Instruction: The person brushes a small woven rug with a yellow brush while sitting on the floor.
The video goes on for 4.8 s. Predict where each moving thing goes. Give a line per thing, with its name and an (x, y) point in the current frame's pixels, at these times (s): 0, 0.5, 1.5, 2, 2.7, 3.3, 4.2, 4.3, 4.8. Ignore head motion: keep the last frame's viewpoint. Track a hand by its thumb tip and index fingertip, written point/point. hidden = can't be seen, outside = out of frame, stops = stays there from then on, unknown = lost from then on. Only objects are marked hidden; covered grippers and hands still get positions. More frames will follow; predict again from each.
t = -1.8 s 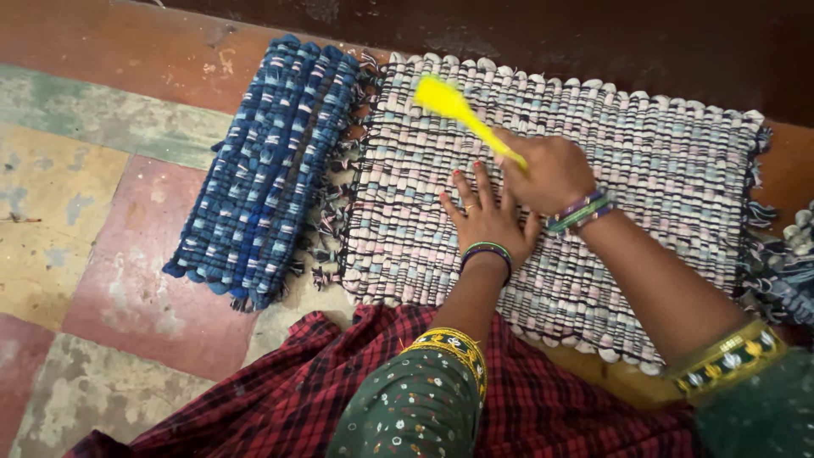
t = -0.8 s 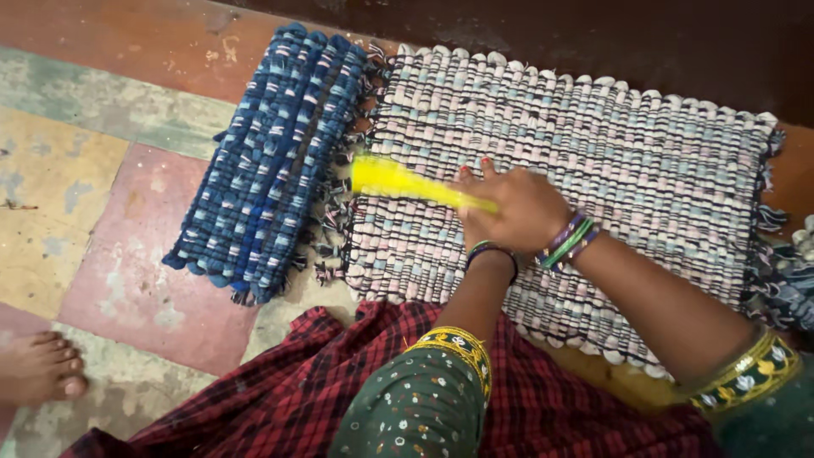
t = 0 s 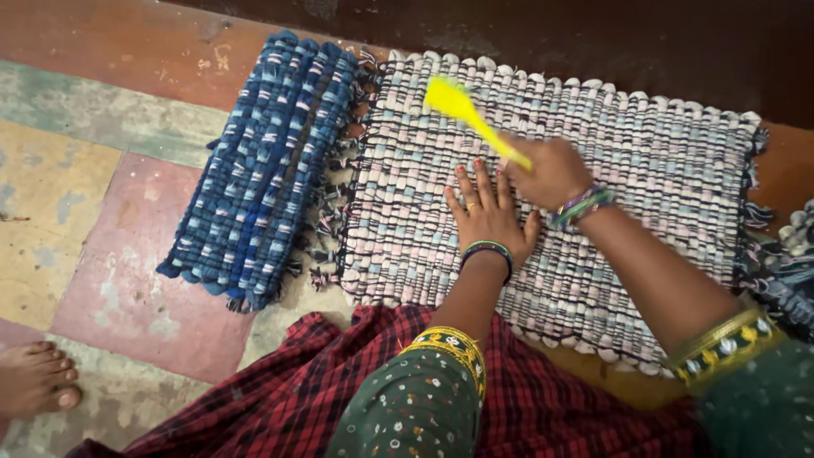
yellow brush: (476, 121) (498, 104) (510, 109) (494, 126) (530, 130) (503, 162) (582, 135) (535, 157) (563, 147)
left hand: (532, 212)/(497, 169) (533, 213)/(496, 168) (529, 213)/(497, 165) (530, 214)/(497, 164) (531, 210)/(495, 162) (527, 212)/(490, 165) (525, 208)/(485, 162) stops
right hand: (504, 162)/(495, 131) (521, 149)/(517, 119) (533, 163)/(529, 135) (524, 178)/(518, 154) (554, 169)/(554, 139) (541, 203)/(539, 173) (593, 179)/(601, 149) (563, 201)/(566, 170) (581, 189)/(589, 161)

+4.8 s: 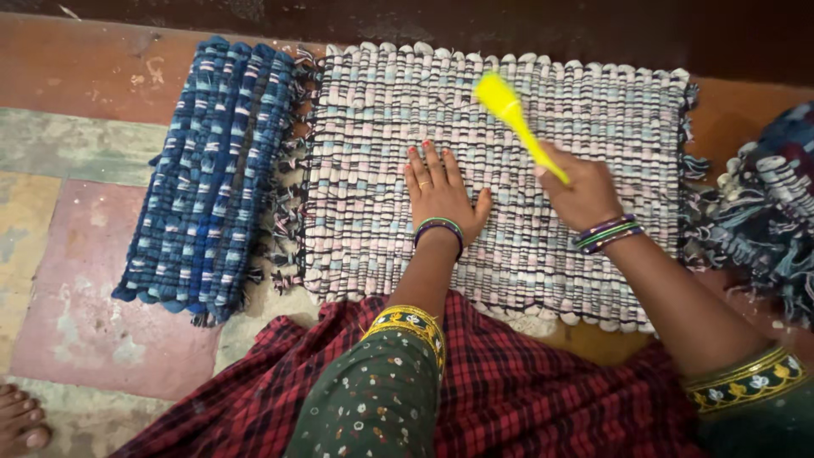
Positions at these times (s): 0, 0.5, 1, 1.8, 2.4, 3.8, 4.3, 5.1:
yellow brush: (519, 125) (539, 122) (551, 115) (483, 174) (489, 162) (558, 137) (506, 156) (643, 112)
right hand: (540, 165)/(545, 137) (554, 170)/(558, 139) (558, 162)/(565, 133) (524, 208)/(518, 177) (529, 197)/(521, 169) (576, 197)/(574, 167) (545, 202)/(539, 170) (642, 160)/(655, 128)

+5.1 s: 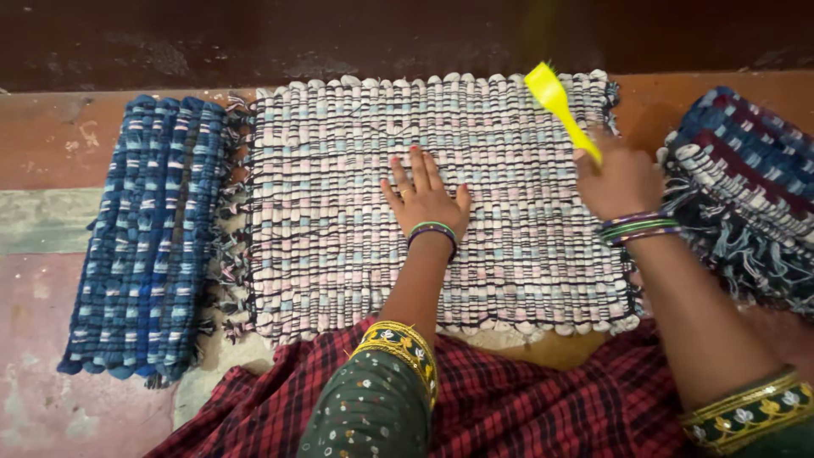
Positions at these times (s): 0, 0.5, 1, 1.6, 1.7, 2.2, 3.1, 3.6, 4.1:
yellow brush: (563, 113) (584, 110) (568, 114) (596, 108) (607, 104) (618, 96) (530, 171) (544, 174) (538, 179)
left hand: (462, 188)/(424, 152) (462, 184)/(419, 150) (462, 184)/(420, 151) (469, 187)/(420, 150) (470, 187)/(420, 149) (468, 187)/(420, 149) (489, 206)/(455, 153) stops
right hand: (571, 158)/(578, 126) (591, 151)/(593, 131) (577, 157)/(583, 138) (603, 143)/(610, 126) (604, 142)/(612, 121) (612, 138)/(636, 142) (567, 200)/(563, 176) (572, 212)/(570, 188) (565, 221)/(565, 194)

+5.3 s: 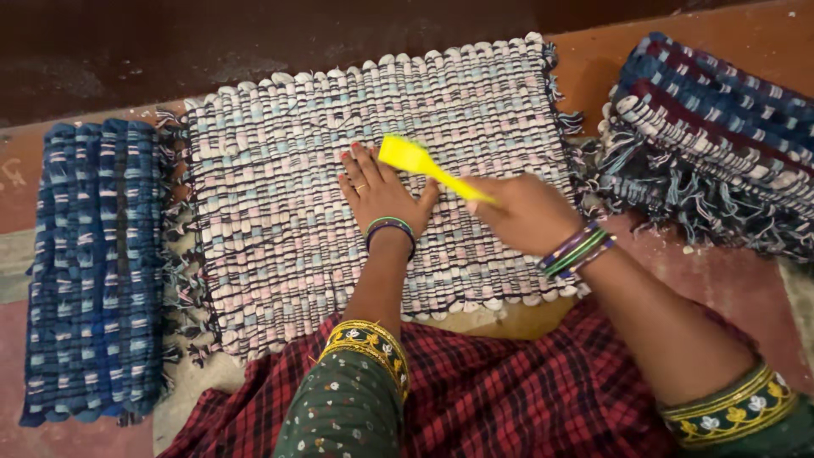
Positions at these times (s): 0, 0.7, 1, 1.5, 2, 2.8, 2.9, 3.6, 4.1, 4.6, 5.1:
yellow brush: (435, 172) (508, 116) (461, 180) (465, 185) (502, 179) (576, 141) (549, 163) (466, 208) (420, 204) (406, 205) (398, 198)
left hand: (433, 183)/(368, 148) (434, 181)/(368, 149) (434, 184)/(369, 149) (433, 181)/(368, 149) (433, 181)/(367, 149) (431, 179)/(367, 147) (431, 180)/(366, 146) (406, 198)/(339, 175) (410, 205)/(338, 184) stops
right hand: (474, 202)/(465, 172) (523, 160)/(521, 133) (505, 197)/(494, 175) (507, 207)/(500, 191) (547, 200)/(540, 191) (592, 173)/(597, 163) (586, 192)/(583, 187) (519, 213)/(522, 216) (464, 226)/(464, 209) (457, 230)/(444, 207) (444, 221)/(433, 198)

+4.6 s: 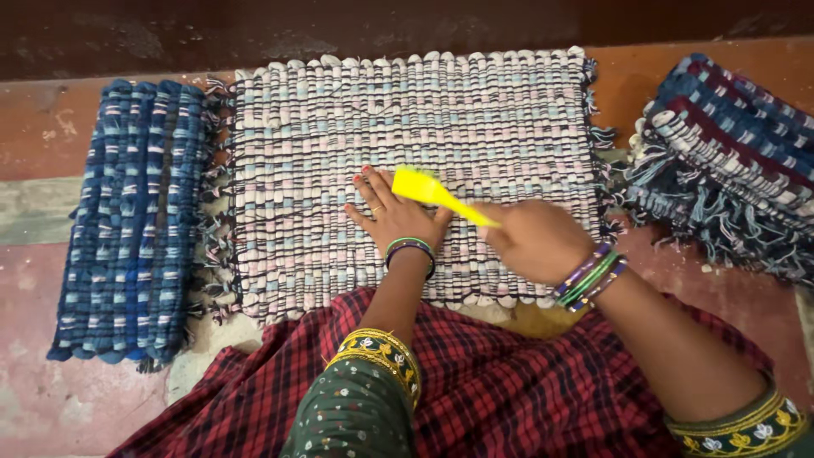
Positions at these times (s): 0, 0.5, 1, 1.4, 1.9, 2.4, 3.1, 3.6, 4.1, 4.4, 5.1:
yellow brush: (445, 198) (439, 191) (441, 185) (474, 143) (481, 136) (500, 123) (415, 162) (438, 131) (433, 125) (357, 176) (424, 121)
left hand: (449, 202)/(381, 170) (449, 198)/(383, 169) (448, 197)/(380, 169) (446, 196)/(379, 169) (449, 198)/(394, 163) (456, 202)/(405, 166) (364, 185)/(311, 179) stops
right hand: (494, 229)/(482, 205) (482, 219)/(472, 195) (480, 220)/(469, 184) (503, 189)/(498, 155) (501, 181)/(497, 147) (513, 166)/(515, 133) (440, 215)/(437, 184) (445, 180)/(449, 150) (446, 176)/(443, 147) (412, 213)/(398, 182) (441, 174)/(437, 143)

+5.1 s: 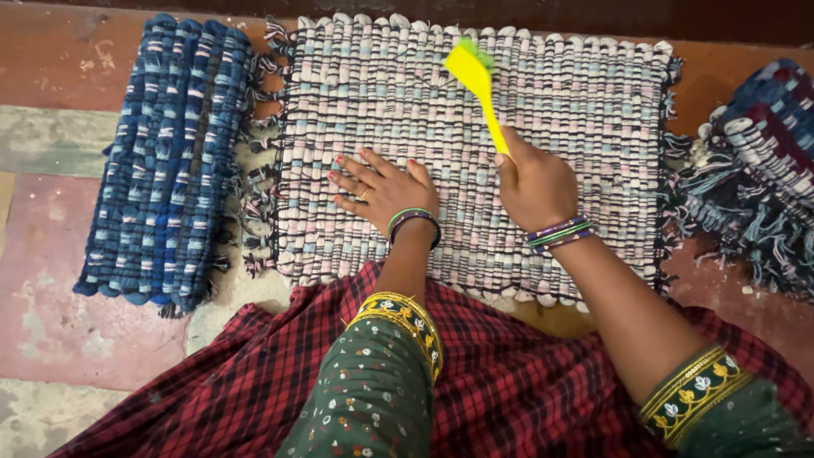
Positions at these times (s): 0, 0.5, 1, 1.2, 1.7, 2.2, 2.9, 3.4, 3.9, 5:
yellow brush: (485, 100) (468, 101) (464, 99) (468, 104) (476, 89) (474, 86) (439, 118) (460, 103) (471, 96) (433, 96)
right hand: (494, 159)/(494, 126) (492, 155)/(492, 128) (495, 149)/(491, 122) (489, 159)/(485, 130) (489, 155)/(486, 134) (493, 150)/(489, 123) (472, 173)/(465, 145) (485, 157)/(480, 130) (488, 154)/(483, 128) (455, 141)/(453, 117)

